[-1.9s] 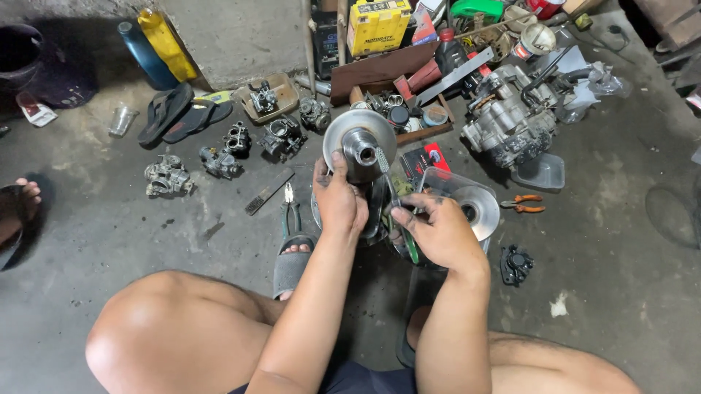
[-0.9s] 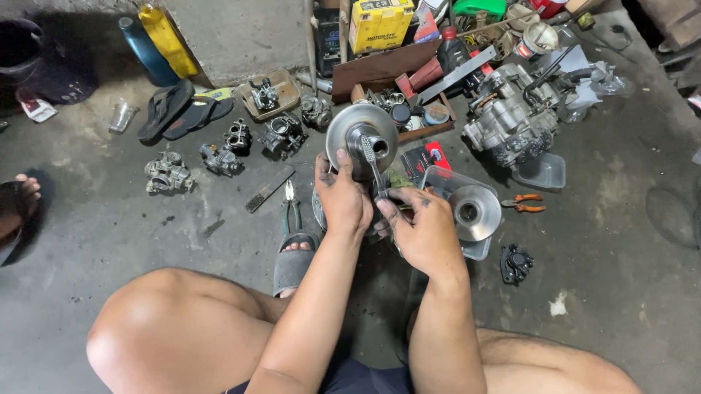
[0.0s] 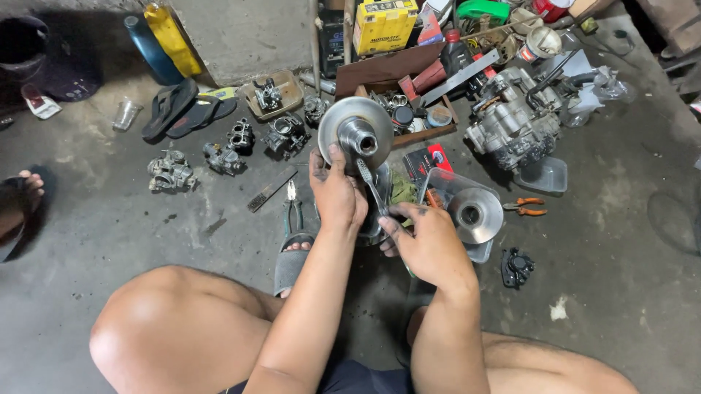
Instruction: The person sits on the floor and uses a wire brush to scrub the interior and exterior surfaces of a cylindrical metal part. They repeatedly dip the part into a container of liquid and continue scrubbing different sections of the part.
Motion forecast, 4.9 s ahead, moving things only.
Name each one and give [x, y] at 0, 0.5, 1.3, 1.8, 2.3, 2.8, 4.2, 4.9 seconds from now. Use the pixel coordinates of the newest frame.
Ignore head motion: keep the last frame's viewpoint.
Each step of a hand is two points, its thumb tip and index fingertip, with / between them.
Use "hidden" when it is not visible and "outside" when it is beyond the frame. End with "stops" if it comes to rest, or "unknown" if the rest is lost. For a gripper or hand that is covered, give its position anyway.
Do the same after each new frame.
metal pulley disc with shaft: [356, 134] [363, 139] [356, 136] [360, 141] [351, 138] [360, 137] [326, 131] [335, 135]
green-handled brush: [384, 216] [377, 200] [388, 200] [398, 192] [430, 199] [430, 194] [363, 213] [399, 199]
left hand: [330, 142]/[330, 144] [337, 146]/[340, 149] [329, 143]/[332, 145] [333, 145]/[335, 149] [332, 142]/[331, 144] [351, 148]/[354, 153] [305, 137]/[305, 136] [306, 140]/[307, 138]
right hand: [389, 223]/[388, 218] [375, 211]/[376, 205] [393, 209]/[393, 204] [401, 203]/[401, 198] [433, 206]/[429, 203] [441, 205]/[444, 197] [365, 216]/[376, 212] [396, 203]/[412, 198]

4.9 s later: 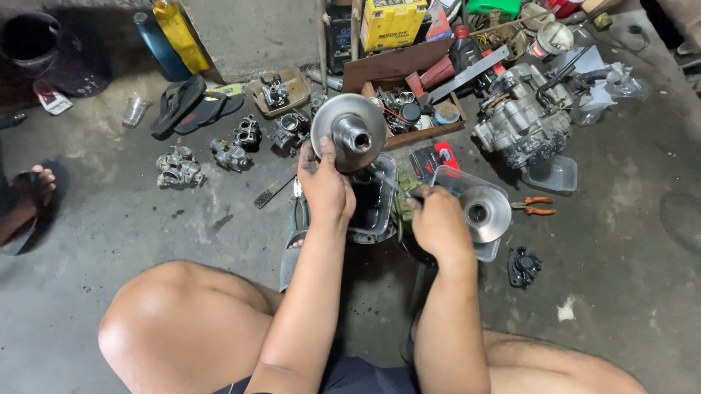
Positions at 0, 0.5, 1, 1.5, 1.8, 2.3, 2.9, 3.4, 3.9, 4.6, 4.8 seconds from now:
metal pulley disc with shaft: [348, 131] [375, 142] [377, 141] [368, 139] [376, 142] [373, 145] [367, 138] [370, 135] [371, 138] [389, 145] [393, 153]
green-handled brush: [411, 196] [410, 187] [422, 190] [397, 203] [400, 190] [410, 187] [419, 194] [432, 201] [444, 191] stops
left hand: [319, 136]/[320, 134] [345, 141]/[349, 142] [348, 141]/[351, 142] [336, 141]/[342, 144] [347, 143]/[351, 145] [344, 146]/[346, 146] [346, 142]/[345, 145] [358, 144]/[361, 152] [358, 147]/[361, 152] [363, 141]/[364, 146] [365, 144]/[370, 146]
right hand: [408, 200]/[424, 196] [413, 198]/[416, 192] [410, 201]/[416, 193] [391, 216]/[395, 206] [397, 203]/[402, 196] [403, 195]/[408, 190] [413, 211]/[417, 203] [435, 208]/[433, 197] [447, 198]/[448, 190] [445, 196]/[445, 189] [441, 195]/[444, 187]

